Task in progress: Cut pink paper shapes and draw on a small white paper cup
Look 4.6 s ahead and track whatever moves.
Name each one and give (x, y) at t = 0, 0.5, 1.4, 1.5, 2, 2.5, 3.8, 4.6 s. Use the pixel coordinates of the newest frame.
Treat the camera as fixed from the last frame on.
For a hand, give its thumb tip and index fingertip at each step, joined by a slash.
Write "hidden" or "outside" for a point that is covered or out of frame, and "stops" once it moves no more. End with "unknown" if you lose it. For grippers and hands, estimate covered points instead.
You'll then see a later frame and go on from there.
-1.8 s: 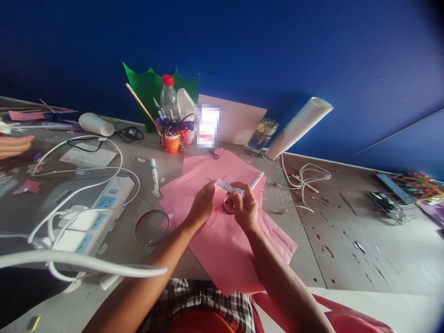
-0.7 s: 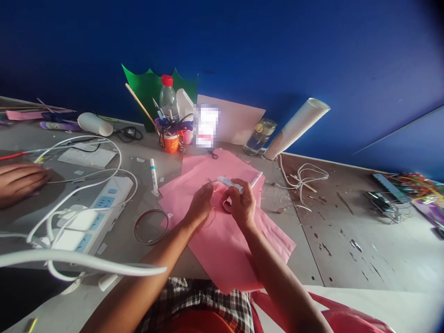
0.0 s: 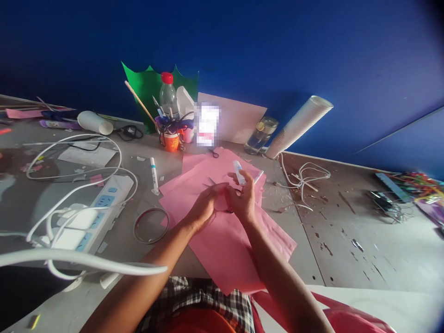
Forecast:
white glue stick: (239, 173) (254, 172) (239, 178) (238, 178) (237, 177) (238, 178) (236, 181) (257, 183)
left hand: (224, 185)/(231, 183) (220, 183)/(225, 179) (232, 200)/(232, 186) (231, 201)/(233, 188) (227, 194)/(219, 185) (228, 196)/(226, 191) (233, 198)/(226, 198) (220, 198)/(224, 197)
right hand: (230, 187)/(237, 172) (240, 183)/(253, 171) (231, 187)/(238, 176) (230, 187)/(237, 176) (228, 190)/(236, 177) (231, 189)/(239, 178) (229, 193)/(236, 180) (267, 182)/(256, 177)

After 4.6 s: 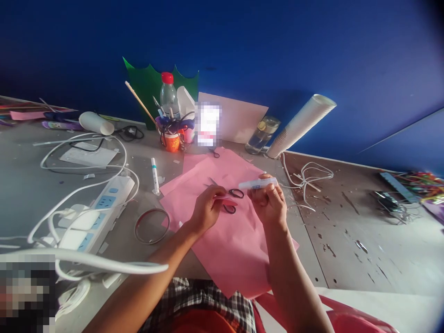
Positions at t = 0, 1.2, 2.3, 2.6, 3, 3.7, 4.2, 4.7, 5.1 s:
white glue stick: (258, 184) (246, 192) (244, 194) (241, 195) (243, 194) (245, 190) (244, 192) (251, 187) (263, 182)
pink paper circle: (227, 200) (231, 205) (232, 206) (228, 204) (232, 207) (232, 208) (232, 212) (227, 210) (232, 208)
left hand: (221, 199)/(225, 198) (223, 201)/(229, 201) (223, 202)/(231, 202) (220, 202)/(229, 201) (227, 203)/(233, 207) (227, 199)/(229, 203) (227, 199)/(224, 209) (227, 200)/(227, 209) (222, 199)/(231, 198)
right hand: (269, 182)/(258, 177) (257, 186)/(244, 185) (254, 184)/(242, 186) (249, 186)/(238, 189) (250, 183)/(239, 188) (256, 185)/(245, 184) (254, 191)/(244, 188) (264, 184)/(255, 182) (277, 171)/(265, 175)

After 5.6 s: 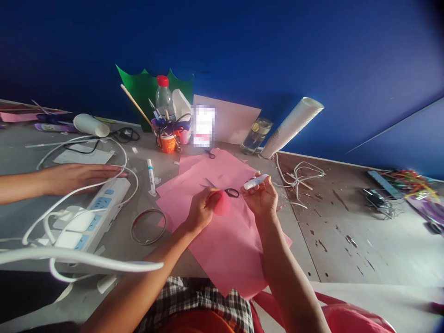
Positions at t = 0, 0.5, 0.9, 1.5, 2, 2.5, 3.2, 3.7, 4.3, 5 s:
white glue stick: (255, 181) (247, 191) (234, 198) (234, 206) (235, 202) (237, 203) (238, 200) (240, 193) stops
pink paper circle: (221, 203) (218, 197) (220, 194) (223, 196) (223, 197) (224, 196) (223, 192) (223, 188) (224, 188) (225, 192)
left hand: (219, 193)/(221, 197) (212, 188)/(218, 188) (216, 191)/(219, 185) (213, 197)/(220, 196) (211, 194)/(220, 194) (213, 194)/(218, 191) (211, 191)/(213, 191) (217, 190)/(215, 190) (217, 191)/(209, 201) (218, 192)/(210, 203)
right hand: (267, 173)/(260, 177) (236, 198)/(235, 189) (229, 194)/(224, 192) (229, 198)/(225, 196) (230, 197)/(225, 192) (232, 195)/(227, 192) (236, 196)/(229, 192) (229, 189)/(230, 194) stops

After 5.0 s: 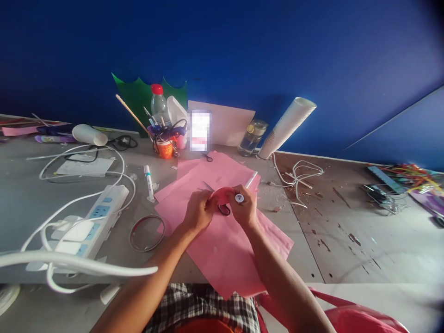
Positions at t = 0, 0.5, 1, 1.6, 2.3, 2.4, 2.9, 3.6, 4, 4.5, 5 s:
white glue stick: (239, 198) (238, 197) (238, 197) (243, 196) (234, 201) (236, 198) (240, 192) (237, 193) (236, 194) (240, 195) (245, 180)
pink paper circle: (223, 195) (221, 196) (219, 195) (225, 189) (210, 188) (213, 189) (219, 197) (217, 197) (217, 197) (205, 188) (199, 183)
left hand: (216, 195)/(209, 207) (213, 193)/(205, 206) (210, 190)/(201, 203) (205, 183)/(205, 198) (210, 188)/(206, 190) (213, 189)/(210, 190) (217, 194)/(212, 184) (218, 195)/(223, 186) (219, 196)/(225, 187) (204, 185)/(203, 178) (198, 181)/(190, 170)
right hand: (229, 192)/(230, 198) (229, 191)/(234, 200) (228, 191)/(234, 201) (235, 188)/(236, 198) (226, 195)/(222, 194) (228, 192)/(226, 191) (225, 191)/(226, 184) (222, 193)/(223, 187) (221, 194)/(223, 187) (250, 175)/(235, 182) (253, 176)/(245, 174)

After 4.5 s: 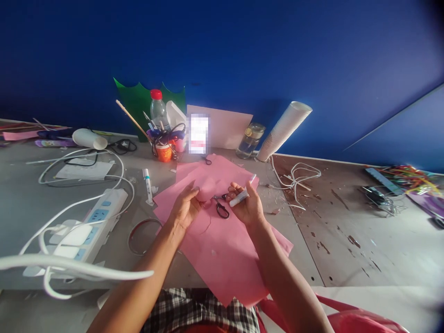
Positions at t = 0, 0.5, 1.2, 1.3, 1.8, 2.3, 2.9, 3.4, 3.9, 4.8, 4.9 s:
white glue stick: (239, 198) (243, 183) (237, 188) (237, 187) (237, 187) (239, 188) (238, 188) (231, 194) (233, 188) (210, 193) (211, 194)
pink paper circle: (203, 191) (198, 186) (194, 182) (195, 182) (184, 184) stops
left hand: (203, 188)/(201, 181) (197, 184)/(189, 173) (199, 188)/(200, 180) (196, 189)/(198, 178) (190, 191)/(187, 180) (203, 193)/(199, 187) (214, 195)/(209, 190) (218, 197)/(212, 191) (212, 194)/(209, 189) (213, 193)/(212, 194) (213, 192)/(211, 194)
right hand: (248, 178)/(234, 185) (251, 179)/(243, 177) (226, 197)/(233, 178) (226, 197)/(233, 178) (225, 197)/(232, 178) (227, 196)/(234, 177) (248, 184)/(232, 179) (244, 185)/(226, 188) (242, 184)/(227, 179) (212, 204)/(215, 186) (211, 206)/(216, 186)

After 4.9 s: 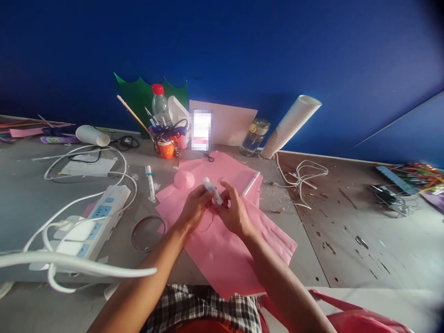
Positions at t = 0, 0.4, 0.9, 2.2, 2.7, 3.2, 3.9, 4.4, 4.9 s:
white glue stick: (213, 191) (211, 190) (212, 191) (211, 190) (210, 190) (226, 184) (224, 192) stops
right hand: (213, 204)/(218, 183) (217, 199)/(219, 184) (214, 203)/(215, 185) (216, 201)/(213, 185) (218, 199)/(215, 188) (231, 188)/(225, 186) (236, 187)/(227, 192) (234, 189)/(226, 191) (232, 189)/(223, 192)

